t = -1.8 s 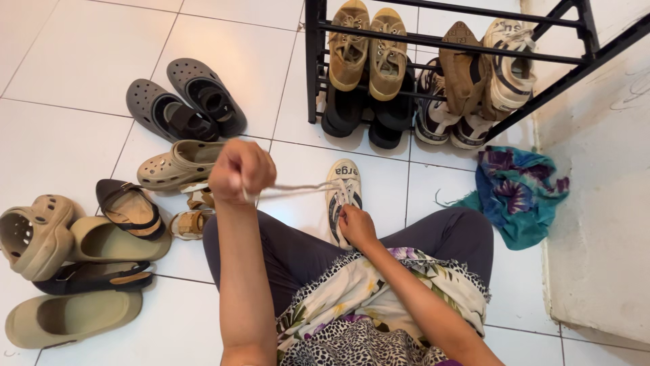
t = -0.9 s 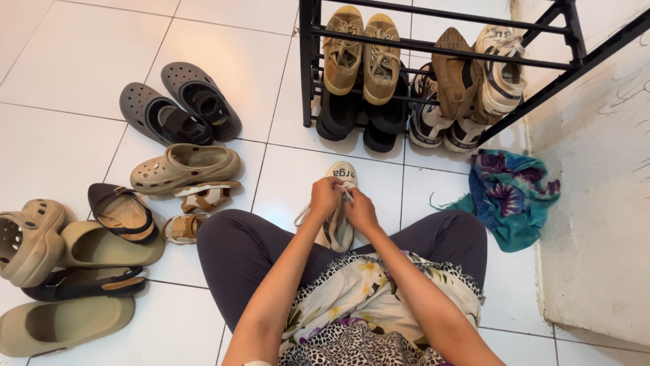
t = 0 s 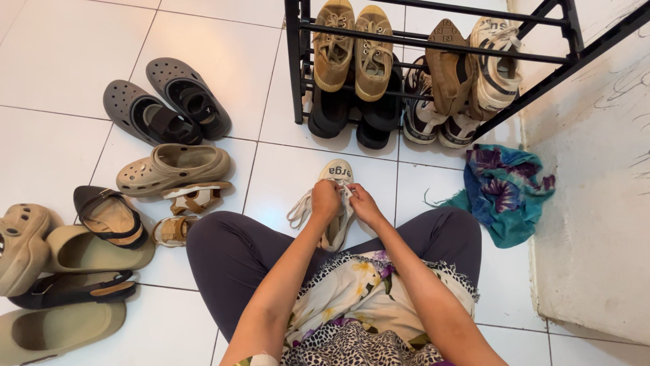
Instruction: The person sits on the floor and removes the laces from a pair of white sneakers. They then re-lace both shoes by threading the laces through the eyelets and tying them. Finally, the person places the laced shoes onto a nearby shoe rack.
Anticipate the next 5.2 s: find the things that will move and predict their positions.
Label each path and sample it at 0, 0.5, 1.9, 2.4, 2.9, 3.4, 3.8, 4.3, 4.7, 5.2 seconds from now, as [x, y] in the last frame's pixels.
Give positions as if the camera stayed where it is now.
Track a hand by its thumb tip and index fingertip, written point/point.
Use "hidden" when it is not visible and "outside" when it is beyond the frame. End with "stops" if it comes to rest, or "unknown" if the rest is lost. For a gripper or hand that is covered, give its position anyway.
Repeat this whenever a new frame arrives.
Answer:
white shoelace: [342, 189] [341, 190] [403, 167] [337, 194] [337, 192] [338, 193] [334, 192] [331, 190] [340, 187] [344, 185]
left hand: [338, 189]/[340, 187] [338, 189]/[338, 187] [324, 203]/[314, 203] [322, 199]/[317, 195] [306, 201]/[309, 201] [338, 213]/[326, 191] [328, 208]/[323, 194] [326, 206]/[322, 193] [334, 197]/[336, 188] [341, 189]/[338, 184]
right hand: [351, 198]/[346, 189] [351, 196]/[344, 187] [527, 110]/[520, 109] [344, 187]/[352, 184] [346, 203]/[353, 203] [355, 187]/[353, 185] [344, 191]/[345, 190] [339, 190]/[341, 190] [345, 186]/[344, 195] [347, 186]/[348, 190]

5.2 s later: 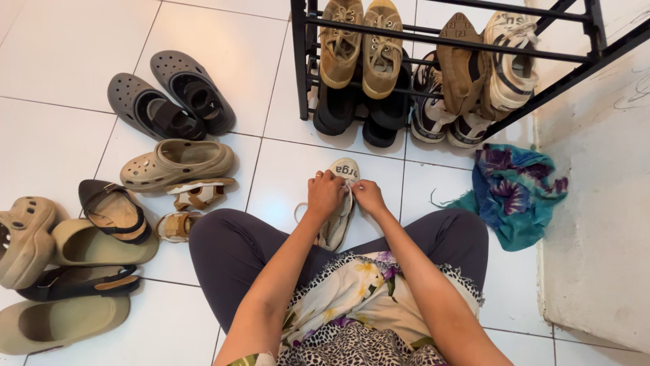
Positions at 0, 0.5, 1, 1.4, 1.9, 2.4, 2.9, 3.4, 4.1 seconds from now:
white shoelace: [348, 185] [349, 192] [355, 196] [334, 194] [335, 193] [340, 191] [294, 183] [313, 201] [329, 198]
left hand: [345, 189]/[342, 184] [346, 197]/[339, 180] [328, 200]/[328, 196] [326, 200]/[329, 194] [327, 199]/[331, 193] [319, 186]/[319, 187] [199, 127]/[202, 131] [302, 188]/[304, 181] [338, 156]/[345, 164]
right hand: [351, 185]/[352, 190] [355, 192]/[359, 203] [385, 181]/[379, 174] [343, 192]/[339, 187] [344, 198]/[343, 201] [333, 214]/[333, 201] [331, 221]/[333, 202] [342, 208]/[343, 198] [342, 185]/[335, 187]

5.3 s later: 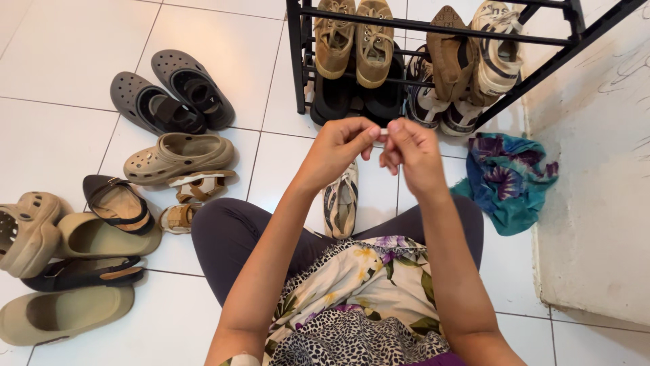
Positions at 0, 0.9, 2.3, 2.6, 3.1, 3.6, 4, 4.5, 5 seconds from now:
white sneaker with dark stripes: [341, 197] [341, 189] [340, 188] [341, 186] [340, 192] [343, 189] [343, 189] [345, 188] [345, 184]
white shoelace: [374, 140] [345, 176] [346, 179] [349, 173] [386, 157] [376, 167] [371, 158] [343, 173] [344, 169]
left hand: [378, 127]/[385, 138] [343, 175]/[341, 174] [345, 176]/[345, 175] [338, 178]/[336, 170] [322, 193]/[317, 200] [284, 169]/[290, 179] [327, 171]/[324, 158] [341, 183]/[337, 180] [342, 177]/[337, 174]
right hand: [397, 121]/[391, 146] [353, 184]/[349, 179] [355, 183]/[351, 183] [372, 164]/[369, 167] [482, 109]/[473, 109] [531, 112]/[526, 111] [447, 111]/[454, 105] [352, 174]/[351, 172] [347, 175]/[349, 174]

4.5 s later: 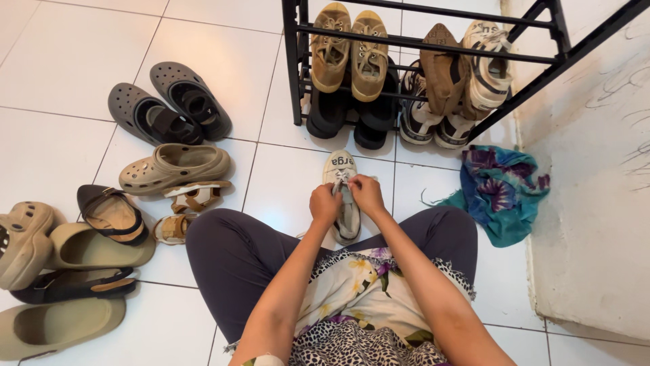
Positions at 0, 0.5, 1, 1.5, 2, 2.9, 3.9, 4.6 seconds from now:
white shoelace: [341, 182] [343, 179] [339, 178] [327, 169] [324, 164] [339, 189] [351, 183] [365, 177]
left hand: [339, 193]/[336, 189] [340, 186]/[336, 183] [332, 180]/[331, 181] [297, 130]/[305, 130] [314, 118]/[321, 111] [347, 162]/[350, 162] [353, 187]/[351, 190] [323, 176]/[318, 191]
right hand: [350, 184]/[350, 182] [346, 184]/[347, 183] [341, 185]/[340, 179] [323, 208]/[321, 208] [345, 227]/[327, 217] [346, 200]/[342, 191] [363, 189]/[358, 188] [449, 125]/[449, 126]

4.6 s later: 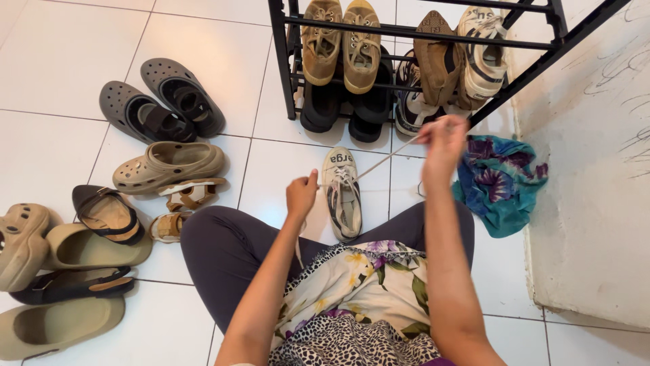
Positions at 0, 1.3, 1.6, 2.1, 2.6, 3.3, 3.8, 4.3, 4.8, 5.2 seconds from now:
white shoelace: [361, 175] [342, 182] [343, 182] [341, 178] [330, 176] [334, 181] [330, 178] [336, 180] [333, 174] [344, 179]
left hand: [318, 174]/[314, 189] [340, 193]/[337, 188] [340, 193]/[337, 187] [336, 184]/[335, 185] [305, 158]/[308, 158] [320, 171]/[321, 166] [330, 142]/[337, 137] [345, 139]/[343, 137] [331, 121]/[336, 121] [342, 178]/[342, 175]
right hand: [444, 121]/[443, 121] [347, 191]/[349, 190] [347, 188]/[349, 187] [345, 186]/[345, 178] [353, 154]/[349, 155] [406, 170]/[400, 157] [498, 134]/[488, 121] [358, 152]/[361, 148] [305, 228]/[293, 221] [344, 205]/[351, 193]

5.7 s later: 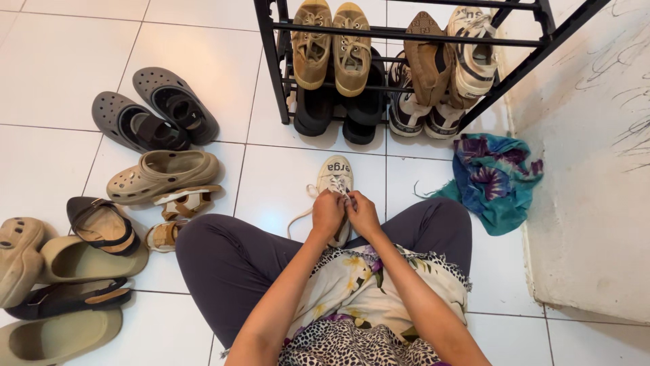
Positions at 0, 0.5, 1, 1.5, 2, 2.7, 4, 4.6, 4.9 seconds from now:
white shoelace: [338, 189] [344, 192] [363, 192] [347, 179] [336, 177] [347, 178] [334, 171] [335, 189] [332, 183]
left hand: [342, 199]/[342, 198] [338, 198]/[328, 181] [316, 196]/[313, 208] [364, 166]/[352, 162] [344, 138]/[346, 161] [349, 169]/[344, 171] [301, 159]/[307, 167] [273, 186]/[260, 188] [333, 193]/[329, 186]
right hand: [347, 202]/[347, 196] [361, 193]/[358, 195] [446, 147]/[439, 148] [366, 137]/[363, 141] [337, 183]/[336, 185] [355, 169]/[347, 171] [377, 154]/[371, 166] [401, 169]/[389, 172] [346, 189]/[349, 187]

